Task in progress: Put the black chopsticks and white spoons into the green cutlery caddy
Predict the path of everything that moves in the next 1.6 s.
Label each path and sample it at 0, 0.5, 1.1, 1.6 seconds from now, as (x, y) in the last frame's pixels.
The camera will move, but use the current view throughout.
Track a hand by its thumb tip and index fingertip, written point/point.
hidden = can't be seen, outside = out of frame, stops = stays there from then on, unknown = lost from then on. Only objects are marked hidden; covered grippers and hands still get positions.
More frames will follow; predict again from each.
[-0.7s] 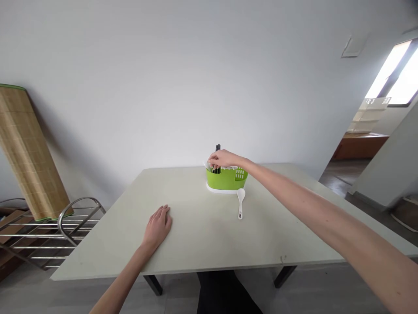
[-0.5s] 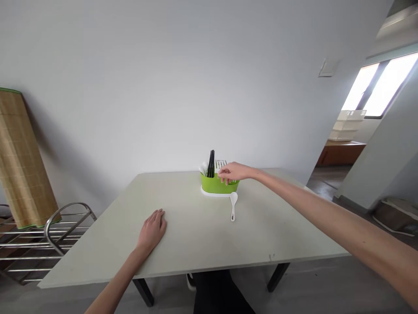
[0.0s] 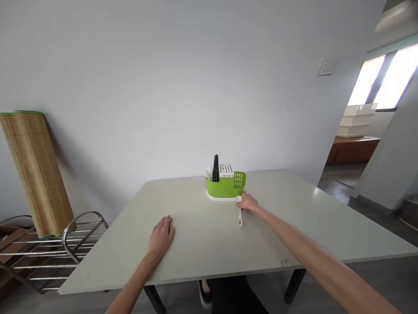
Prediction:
white plastic spoon: (240, 209) (218, 181) (208, 173) (208, 173)
right hand: (237, 204)/(239, 199) (218, 175)/(217, 177) (209, 173)/(206, 171) (207, 182)/(205, 179)

